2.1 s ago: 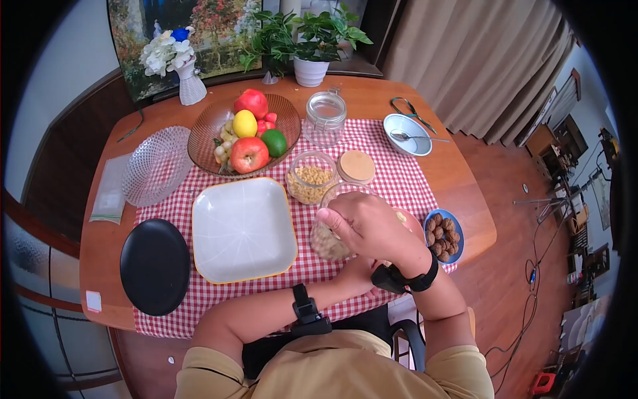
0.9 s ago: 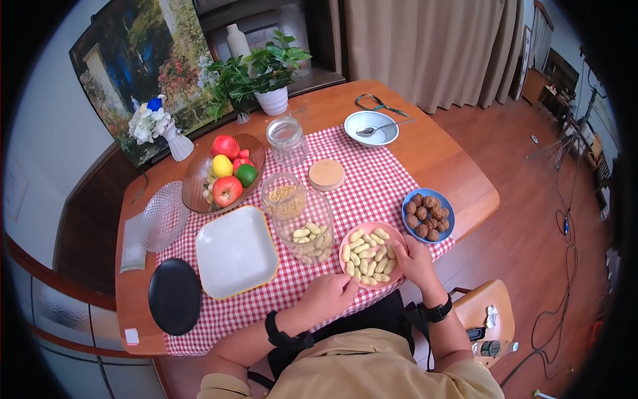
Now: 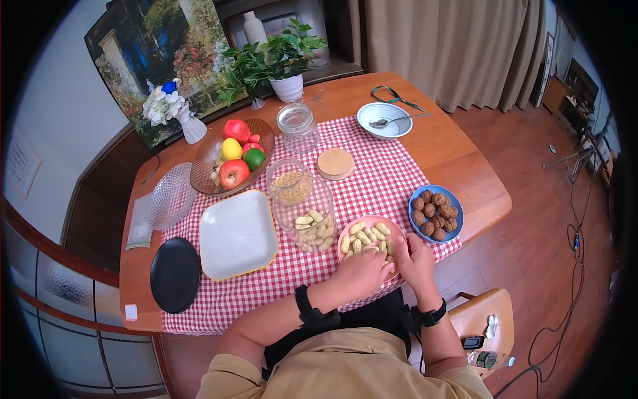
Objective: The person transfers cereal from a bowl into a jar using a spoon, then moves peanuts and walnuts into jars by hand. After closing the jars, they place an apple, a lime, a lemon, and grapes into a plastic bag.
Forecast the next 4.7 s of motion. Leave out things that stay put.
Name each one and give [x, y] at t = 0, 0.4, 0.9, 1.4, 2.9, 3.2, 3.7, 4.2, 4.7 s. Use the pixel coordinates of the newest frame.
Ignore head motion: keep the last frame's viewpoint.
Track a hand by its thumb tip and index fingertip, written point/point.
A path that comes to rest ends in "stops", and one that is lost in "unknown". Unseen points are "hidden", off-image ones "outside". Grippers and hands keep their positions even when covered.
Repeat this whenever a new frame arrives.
handful of peanuts: [377, 255] [383, 249] [313, 202] hidden hidden hidden hidden hidden hidden
handful of peanuts: hidden hidden [380, 247] [380, 247] [380, 250] [303, 199] [309, 208] hidden hidden
handful of peanuts: hidden hidden hidden hidden hidden [358, 256] [358, 256] [369, 260] [379, 264]
left hand: [393, 268]/[380, 262] [389, 247]/[377, 244] [327, 195]/[322, 200] [357, 232]/[352, 223] [391, 249]/[385, 246] [326, 188]/[317, 194] [325, 196]/[315, 210] [366, 252]/[361, 241] [387, 285]/[385, 268]

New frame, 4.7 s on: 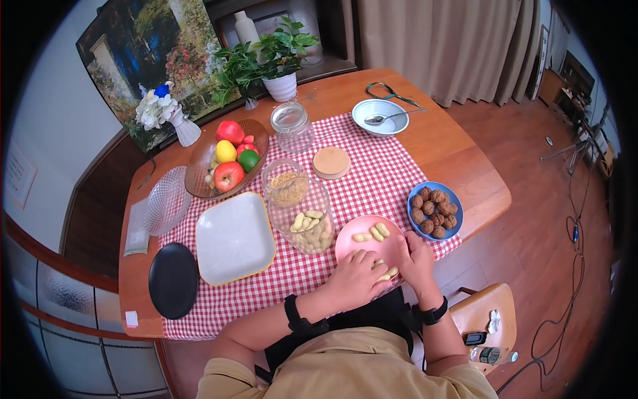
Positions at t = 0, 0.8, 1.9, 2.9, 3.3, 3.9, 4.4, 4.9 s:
handful of peanuts: [379, 264] [341, 238] hidden hidden hidden hidden hidden hidden
handful of peanuts: [373, 233] [373, 233] [373, 233] [377, 267] [380, 272] [381, 272] [384, 248] [300, 208]
left hand: [388, 285]/[384, 268] [362, 225]/[351, 227] [321, 214]/[320, 207] [392, 282]/[381, 270] [391, 276]/[379, 263] [392, 276]/[379, 272] [386, 252]/[375, 249] [313, 194]/[304, 205]

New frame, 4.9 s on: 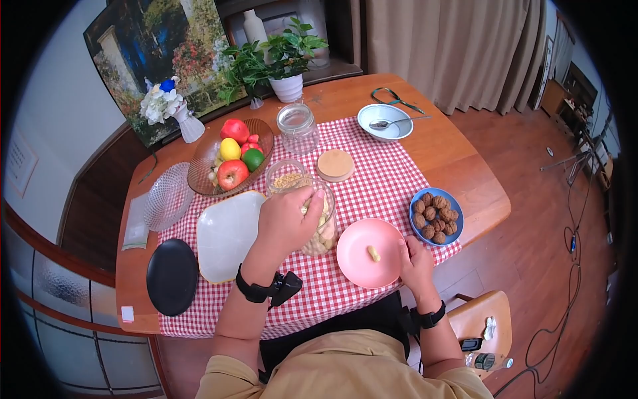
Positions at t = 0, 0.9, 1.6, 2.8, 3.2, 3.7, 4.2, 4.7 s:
pink bowl: [370, 253] [370, 253] [370, 254] [393, 190] [428, 156] [432, 162] stops
tall glass peanut jar: [315, 222] [315, 222] [315, 222] [301, 212] [296, 215] stops
round wooden lid: [335, 165] [335, 165] [335, 165] [335, 165] [335, 165] [332, 164] [327, 162] [326, 148]
left hand: [320, 195]/[310, 206] [371, 265]/[375, 255] [315, 217]/[302, 188] [327, 241]/[286, 205] [327, 241]/[285, 206] unknown
right hand: [401, 241]/[403, 248] [401, 241]/[403, 248] [401, 240]/[402, 246] [414, 227]/[412, 222] [429, 170]/[434, 171] [332, 178]/[348, 154] [319, 181]/[336, 148] [328, 162]/[332, 145]

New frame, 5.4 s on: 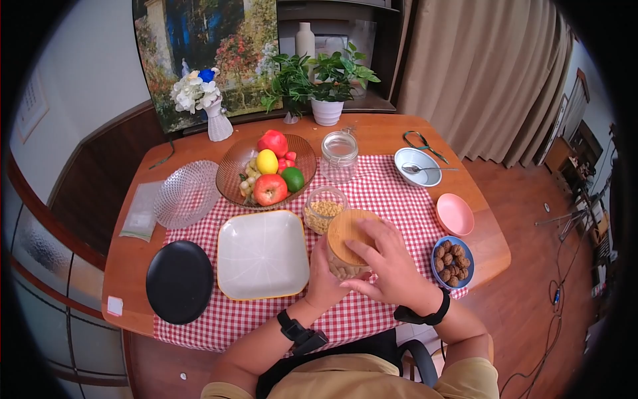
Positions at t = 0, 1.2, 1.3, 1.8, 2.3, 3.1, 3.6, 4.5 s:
tall glass peanut jar: [348, 255] [367, 234] [364, 238] [363, 241] [363, 239] [364, 237] [364, 238] [361, 228]
round wooden lid: [354, 235] [375, 218] [371, 223] [373, 225] [372, 224] [373, 221] [373, 223] [368, 210]
clip-top glass jar: [339, 155] [339, 155] [339, 155] [339, 155] [338, 156] [365, 167] [412, 212] [398, 222]
right hand: [349, 282]/[355, 241] [381, 247]/[393, 217] [395, 236]/[392, 219] [351, 167]/[362, 142] [339, 172]/[327, 134] [368, 185]/[365, 142] [411, 235]/[414, 188] [369, 245]/[364, 189]

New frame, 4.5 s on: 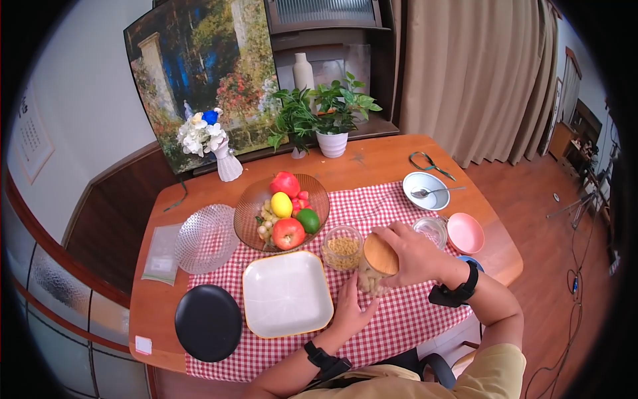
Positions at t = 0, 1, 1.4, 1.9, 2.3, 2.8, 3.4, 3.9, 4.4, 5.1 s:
tall glass peanut jar: [377, 267] [344, 193] stops
round wooden lid: [382, 252] [337, 168] [341, 168] stops
clip-top glass jar: [430, 235] [430, 235] [430, 235] [423, 244] [418, 245] [382, 280] [385, 292] [403, 295] [400, 295] [407, 301]
left hand: [378, 300]/[356, 273] [378, 302]/[364, 280] [378, 302]/[363, 279] [377, 301]/[362, 279] [377, 300]/[361, 278] [384, 309]/[354, 273] [389, 317]/[369, 277] [385, 308]/[383, 281] [361, 317]/[355, 269] [352, 285]/[379, 295]
right hand: [386, 282]/[377, 231] [330, 189]/[346, 158] [340, 191]/[357, 162] [428, 241]/[440, 213] [416, 245]/[428, 219] [383, 285]/[397, 254] [411, 310]/[424, 285] [421, 300]/[428, 277] [369, 327]/[381, 279] [421, 290]/[432, 272]

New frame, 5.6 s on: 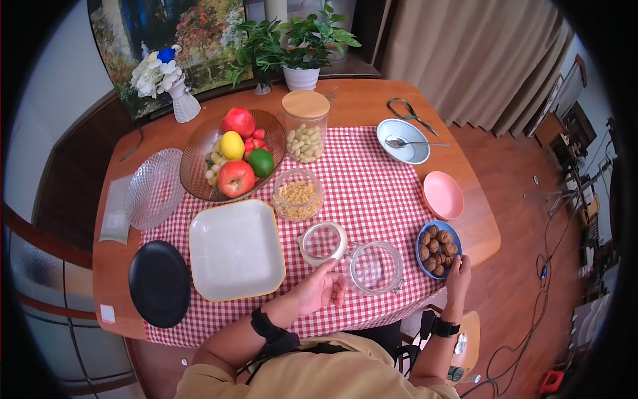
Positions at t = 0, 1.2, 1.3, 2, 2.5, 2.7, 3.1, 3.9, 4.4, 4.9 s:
clip-top glass jar: [374, 267] [374, 267] [374, 267] [374, 267] [374, 267] [374, 267] [375, 269] [370, 223] [358, 191] [360, 194]
blue bowl of walnuts: [438, 249] [364, 208] [364, 208] [373, 210] [373, 210] [373, 210] [370, 209] [404, 177] [409, 179] [417, 221]
left hand: [332, 259]/[342, 289] [337, 267]/[341, 286] [337, 268]/[341, 286] [359, 240]/[353, 231] [364, 214]/[369, 195] [371, 220]/[373, 197] [377, 298]/[400, 250] [363, 235]/[400, 219] [355, 197]/[380, 191] [353, 265]/[351, 252]
right hand: [457, 257]/[458, 256] [387, 194]/[384, 201] [386, 191]/[382, 195] [391, 190]/[385, 193] [386, 195]/[383, 197] [384, 198]/[382, 196] [388, 201]/[384, 195] [422, 187]/[419, 183] [427, 185]/[423, 182] [428, 206]/[423, 201]

